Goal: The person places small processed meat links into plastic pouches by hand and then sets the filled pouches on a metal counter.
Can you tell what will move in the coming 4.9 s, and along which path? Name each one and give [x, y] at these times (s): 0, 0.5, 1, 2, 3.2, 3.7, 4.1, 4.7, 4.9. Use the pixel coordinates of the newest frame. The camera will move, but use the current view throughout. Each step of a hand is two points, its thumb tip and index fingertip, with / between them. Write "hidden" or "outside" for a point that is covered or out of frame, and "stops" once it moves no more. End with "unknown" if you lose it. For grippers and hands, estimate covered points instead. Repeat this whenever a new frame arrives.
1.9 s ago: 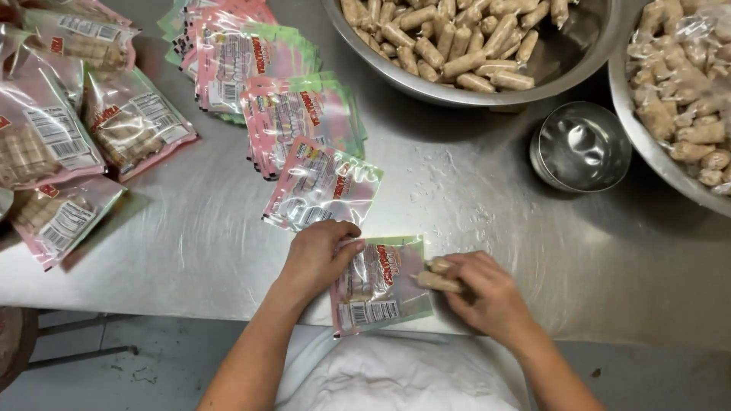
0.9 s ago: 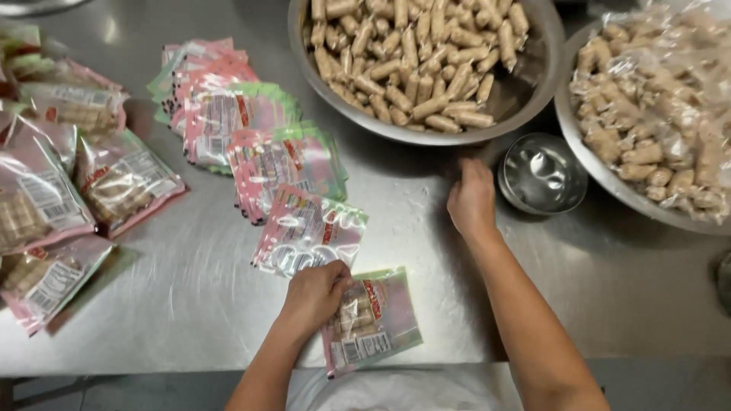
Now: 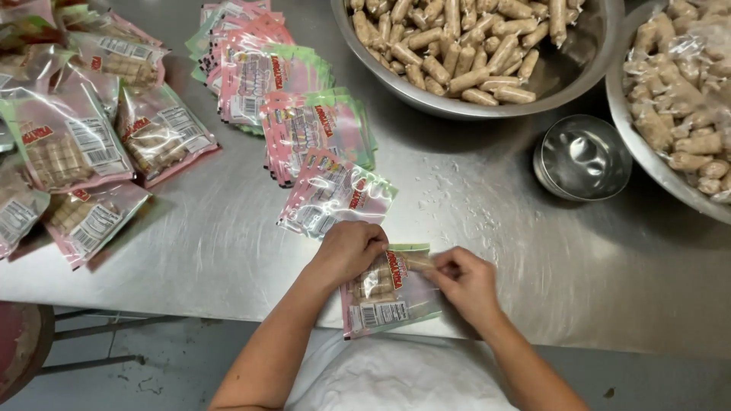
pink and green plastic pouch: [388, 291] [387, 291] [384, 291] [330, 264] [223, 184] stops
single meat link: [420, 264] [400, 253] hidden hidden hidden hidden hidden hidden hidden
double handful of meat links: hidden hidden hidden hidden hidden [465, 69] [469, 79] stops
left hand: [385, 246]/[382, 245] [380, 245]/[376, 247] [380, 245]/[377, 246] [300, 262]/[311, 263] [411, 161]/[408, 119] [476, 78]/[432, 46] [466, 95]/[434, 65] [468, 107]/[445, 80] [463, 107]/[443, 82]
right hand: [427, 273]/[436, 264] [443, 248]/[437, 227] [397, 277]/[395, 225] [462, 285]/[463, 269] [544, 80]/[533, 84] [497, 20]/[514, 38] [486, 47]/[507, 47] stops

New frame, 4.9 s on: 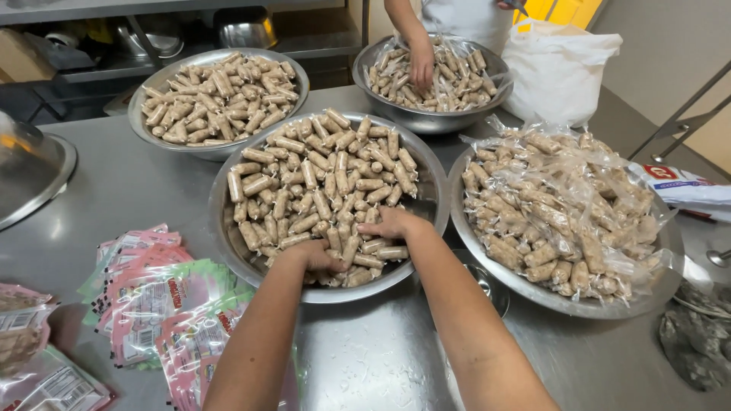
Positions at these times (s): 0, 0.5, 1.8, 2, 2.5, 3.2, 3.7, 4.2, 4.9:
double handful of meat links: [356, 249] [355, 250] [358, 254] [356, 250] [360, 247] [392, 336] [379, 364] stops
left hand: [355, 275]/[337, 251] [354, 275]/[336, 256] [359, 266]/[348, 248] [359, 255]/[353, 239] [362, 253]/[360, 228] [401, 358]/[385, 331] [321, 277]/[315, 266] [278, 190]/[251, 192] [349, 222]/[341, 241]
right hand: [356, 228]/[378, 213] [355, 228]/[378, 213] [349, 237]/[366, 229] [349, 222]/[362, 220] [348, 223]/[354, 221] [398, 332]/[398, 295] [391, 265]/[389, 258] [389, 236]/[390, 231] [359, 213]/[368, 223]

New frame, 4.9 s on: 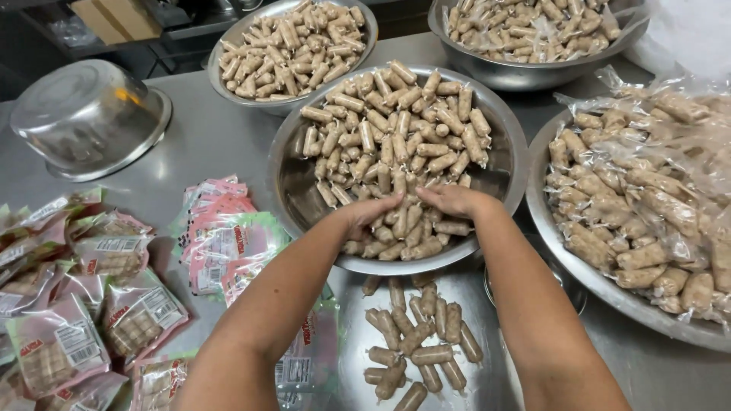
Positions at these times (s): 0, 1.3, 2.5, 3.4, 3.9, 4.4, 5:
double handful of meat links: [408, 225] [431, 255] hidden hidden hidden hidden hidden
left hand: [406, 191]/[397, 209] [433, 301]/[429, 236] outside [428, 335]/[429, 333] [405, 392]/[412, 350] [450, 380]/[439, 339] [418, 378]/[421, 331]
right hand: [415, 183]/[426, 194] [433, 288]/[438, 225] [524, 282]/[509, 274] [460, 352]/[443, 349] outside outside [427, 374]/[420, 334]

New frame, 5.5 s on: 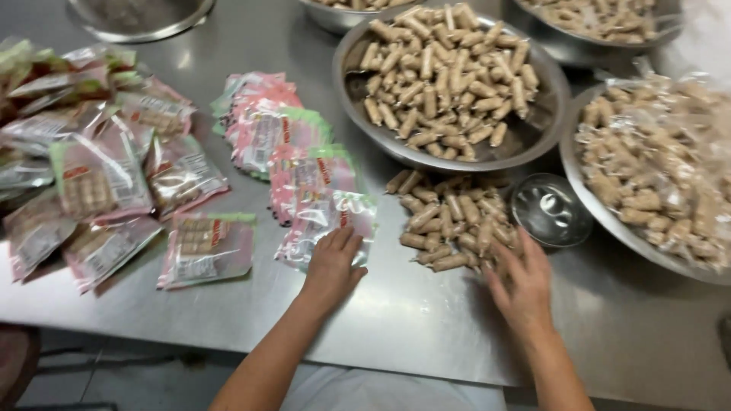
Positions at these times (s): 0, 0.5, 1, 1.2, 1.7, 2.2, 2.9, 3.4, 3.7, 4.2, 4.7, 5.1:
pink and green plastic pouch: [329, 231] [328, 228] [331, 227] [334, 236] [363, 295] [359, 297] [359, 297] [389, 315] [389, 318] [381, 314] [384, 306] [394, 295]
left hand: [362, 271]/[360, 238] [362, 270]/[358, 247] [366, 262]/[361, 243] [354, 242]/[355, 234] [399, 305]/[395, 311] [400, 316]/[388, 303] [386, 299]/[380, 310] [420, 327]/[415, 325] [414, 333]/[410, 334] [409, 338]/[403, 340] [413, 338]/[413, 328] [423, 336]/[425, 334]
right hand: [487, 268]/[496, 244] [505, 262]/[514, 243] [547, 240]/[552, 238] [553, 247]/[560, 237] [440, 251]/[419, 237] [439, 275]/[434, 261] [446, 291]/[438, 263] [439, 328]/[430, 320] [433, 334]/[431, 323] [413, 326]/[421, 326] [425, 338]/[416, 320] [440, 298]/[413, 294]

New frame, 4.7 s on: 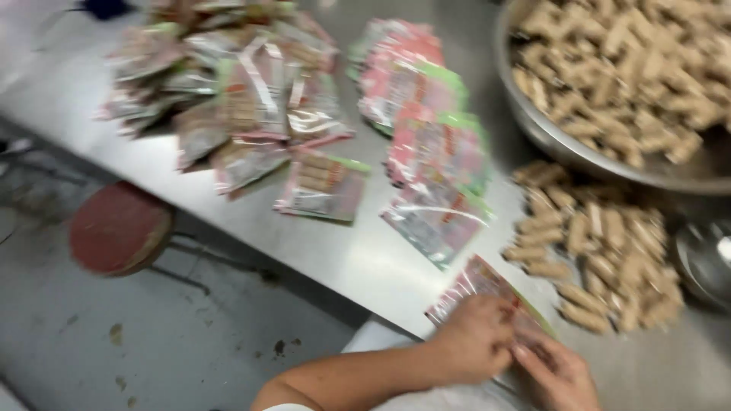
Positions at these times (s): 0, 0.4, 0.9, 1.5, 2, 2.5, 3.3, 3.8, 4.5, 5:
pink and green plastic pouch: [485, 303] [505, 296] [508, 330] [504, 318] [499, 304] [496, 303] [479, 328] [471, 324] stops
small bunch of meat links: [584, 309] [584, 309] [584, 309] [584, 309] [574, 335] [545, 327] [479, 329] hidden hidden hidden
small bunch of meat links: hidden hidden hidden hidden hidden hidden [547, 263] [564, 282] [540, 321] [490, 308]
left hand: [510, 347]/[512, 337] [526, 351]/[529, 350] [520, 290]/[500, 304] [483, 265]/[478, 283] [514, 285]/[523, 283] [549, 309]/[543, 311] [483, 283]/[474, 284] [454, 277]/[449, 282] [461, 279]/[458, 278] [461, 282]/[458, 281]
right hand: [518, 352]/[511, 329] [551, 318]/[517, 302] [473, 361]/[484, 306] [487, 366]/[487, 324] [577, 359]/[581, 322] [554, 338]/[562, 316] [487, 359]/[476, 345] [557, 296]/[557, 273] [541, 332]/[543, 304] [541, 301]/[533, 281]

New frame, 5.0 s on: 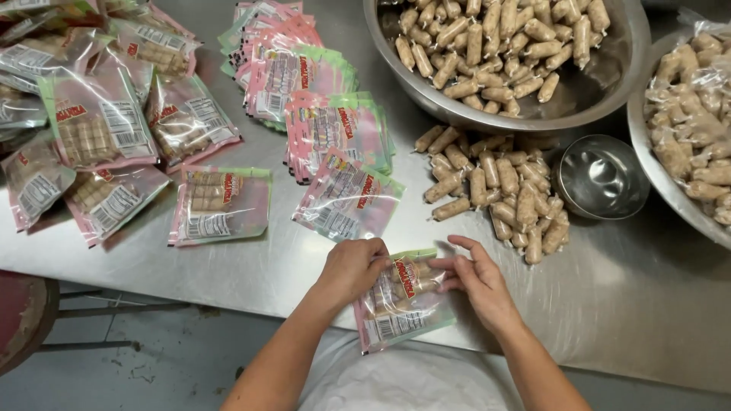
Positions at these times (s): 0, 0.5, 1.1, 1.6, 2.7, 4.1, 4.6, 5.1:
pink and green plastic pouch: [402, 299] [402, 295] [402, 300] [399, 297] [406, 296] [202, 196] stops
pink and green plastic pouch: [348, 198] [348, 198] [348, 198] [348, 198] [348, 198] [348, 198] [360, 247] [369, 273]
single meat link: [450, 209] [446, 205] [429, 266] [415, 261] hidden hidden hidden hidden
small bunch of meat links: hidden hidden hidden hidden hidden [436, 175] [440, 168] [427, 273]
left hand: [386, 262]/[383, 260] [385, 259]/[381, 259] [391, 261]/[388, 254] [388, 252]/[385, 253] [413, 333]/[408, 313] [385, 229]/[375, 212] [385, 262]/[384, 260] [392, 283]/[387, 289]
right hand: [460, 257]/[450, 239] [458, 212]/[446, 202] [439, 277]/[443, 265] [412, 280]/[419, 234] [438, 349]/[432, 264] [431, 186]/[426, 189] [457, 185]/[433, 166] [429, 282]/[435, 266]

